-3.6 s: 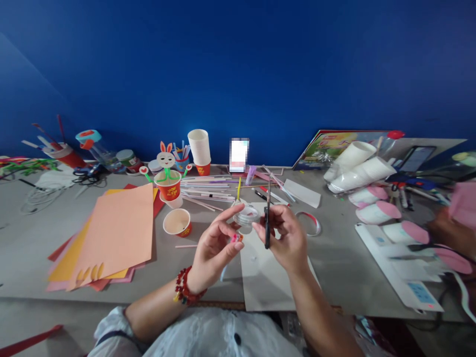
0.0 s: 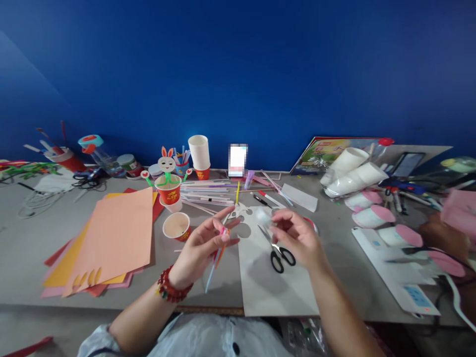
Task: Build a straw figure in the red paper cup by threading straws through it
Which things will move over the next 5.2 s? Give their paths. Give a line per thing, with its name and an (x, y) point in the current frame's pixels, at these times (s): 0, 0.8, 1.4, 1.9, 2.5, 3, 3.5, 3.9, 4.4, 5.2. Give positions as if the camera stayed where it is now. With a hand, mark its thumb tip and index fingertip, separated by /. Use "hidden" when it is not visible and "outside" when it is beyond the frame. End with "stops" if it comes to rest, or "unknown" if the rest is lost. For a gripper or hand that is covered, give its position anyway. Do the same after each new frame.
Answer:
clear tape roll: (265, 217) (244, 197) stops
taped bundle of orange, blue and pink straws: (219, 252) (217, 251) (226, 251) (226, 250) (226, 257) (235, 237) (232, 250) (234, 245) (236, 238) (235, 237)
left hand: (229, 233)/(225, 236) (222, 224)/(219, 222) (234, 227)/(240, 229) (239, 237)/(239, 239) (241, 244)/(240, 246) (240, 239)/(237, 240) (242, 242)/(242, 241) (242, 244)/(243, 244) (243, 256)/(244, 253) (233, 252)/(239, 253)
right hand: (272, 225)/(274, 219) (249, 203)/(246, 204) (244, 228)/(241, 228) (243, 231)/(239, 230) (244, 241)/(242, 242) (244, 234)/(244, 229) (235, 223)/(244, 227) (231, 217)/(242, 223) (235, 212)/(237, 221) (231, 225)/(231, 230)

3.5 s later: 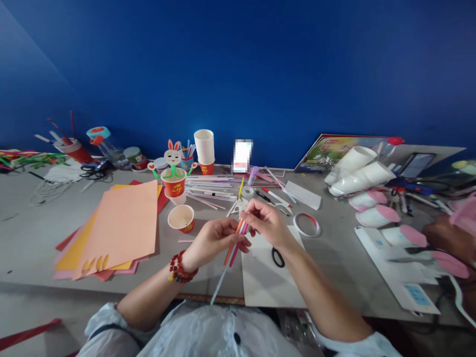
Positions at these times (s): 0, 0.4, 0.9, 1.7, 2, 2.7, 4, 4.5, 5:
taped bundle of orange, blue and pink straws: (236, 242) (238, 237) (240, 232) (239, 231) (239, 230) (258, 213) (241, 234) (244, 219) (245, 229)
red paper cup: (181, 219) (181, 219) (181, 219) (181, 219) (181, 219) (181, 219) (210, 232) (214, 236) (215, 235)
left hand: (246, 235)/(246, 234) (246, 237)/(247, 237) (247, 248)/(247, 246) (236, 244)/(242, 246) (232, 242)/(237, 234) (183, 230)/(164, 203) (208, 244)/(210, 215) (209, 248)/(213, 217) (211, 246)/(214, 218)
right hand: (240, 216)/(249, 221) (236, 211)/(246, 217) (240, 206)/(241, 215) (235, 218)/(234, 223) (236, 217)/(237, 224) (263, 199)/(259, 203) (236, 235)/(227, 233) (244, 217)/(237, 218) (241, 229)/(234, 228)

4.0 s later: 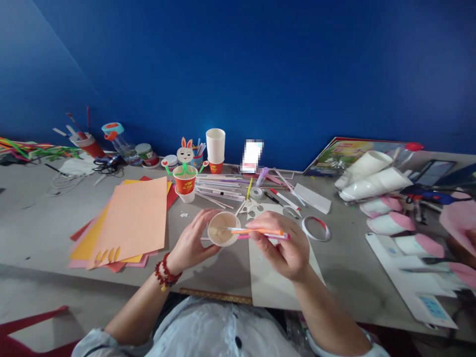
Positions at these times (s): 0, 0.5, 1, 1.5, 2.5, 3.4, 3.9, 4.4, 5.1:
taped bundle of orange, blue and pink straws: (260, 233) (261, 219) (263, 228) (262, 225) (251, 229) (258, 225) (247, 231) (240, 233) (234, 234)
red paper cup: (222, 230) (227, 234) (227, 233) (228, 230) (227, 232) (230, 231) (233, 236) (231, 232) (228, 233)
left hand: (219, 241)/(222, 213) (220, 245)/(225, 215) (222, 244)/(227, 216) (224, 241)/(227, 214) (226, 241)/(229, 215) (231, 244)/(230, 217) (231, 249)/(231, 220) (233, 249)/(230, 216) (232, 247)/(230, 215)
right hand: (254, 234)/(246, 231) (261, 217)/(255, 217) (258, 228)/(252, 227) (236, 227)/(233, 227) (233, 227)/(232, 229) (239, 227)/(240, 216) (247, 226)/(244, 225) (245, 229)/(246, 236) (239, 224)/(238, 228)

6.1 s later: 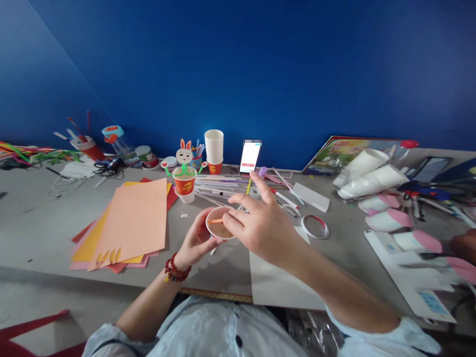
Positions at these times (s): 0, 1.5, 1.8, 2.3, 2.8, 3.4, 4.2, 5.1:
taped bundle of orange, blue and pink straws: (218, 221) hidden hidden hidden hidden (222, 221) (232, 214) (231, 217)
left hand: (222, 240)/(216, 209) (233, 245)/(229, 213) (232, 243)/(226, 212) (227, 243)/(221, 210) (229, 243)/(224, 211) (223, 241)/(221, 211) (224, 247)/(219, 210) (221, 243)/(218, 207)
right hand: (233, 215)/(231, 224) (234, 225)/(234, 232) (236, 221)/(236, 228) (228, 217)/(229, 228) (223, 217)/(225, 222) (224, 213)/(216, 211) (233, 216)/(231, 217) (226, 225)/(226, 224)

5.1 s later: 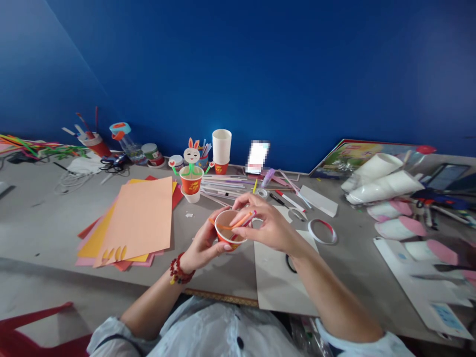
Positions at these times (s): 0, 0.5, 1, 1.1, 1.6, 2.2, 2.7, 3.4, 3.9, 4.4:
taped bundle of orange, blue and pink straws: (241, 220) (239, 219) (236, 221) (235, 222) (231, 222) (228, 222) (221, 219) (217, 215) (222, 218) (228, 222)
red paper cup: (230, 230) (232, 233) (230, 238) (231, 238) (225, 239) (224, 240) (222, 239) (220, 236) (220, 242) (225, 246)
left hand: (230, 247)/(226, 209) (218, 233)/(220, 218) (207, 225)/(210, 224) (203, 226)/(207, 224) (203, 222)/(216, 215) (209, 219)/(225, 219) (207, 218)/(221, 215) (201, 215)/(214, 216) (201, 217)/(216, 220) (204, 219)/(221, 222)
right hand: (236, 229)/(236, 227) (238, 224)/(235, 220) (238, 228)/(236, 228) (236, 228)/(235, 228) (226, 227)/(228, 227) (232, 230)/(234, 230) (231, 226)/(229, 226) (248, 223)/(237, 221) (240, 236)/(234, 233) (240, 230)/(236, 232)

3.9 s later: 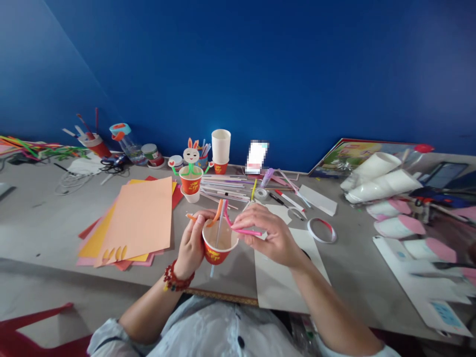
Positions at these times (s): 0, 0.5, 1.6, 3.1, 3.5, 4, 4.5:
taped bundle of orange, blue and pink straws: (222, 217) (227, 221) (230, 221) (234, 208) (234, 208) (233, 209) (223, 202)
red paper cup: (219, 241) (224, 245) (225, 242) (229, 229) (234, 229) (233, 227) (227, 221)
left hand: (201, 216)/(215, 219) (203, 218)/(221, 221) (208, 217)/(218, 212) (234, 224)/(239, 224) (228, 226)/(231, 225) (231, 225)/(234, 226) (231, 223)/(232, 225)
right hand: (239, 235)/(233, 232) (238, 229)/(235, 230) (239, 230)/(235, 231) (237, 228)/(236, 218) (243, 220)/(243, 214) (242, 221)/(243, 216) (239, 222)/(240, 218)

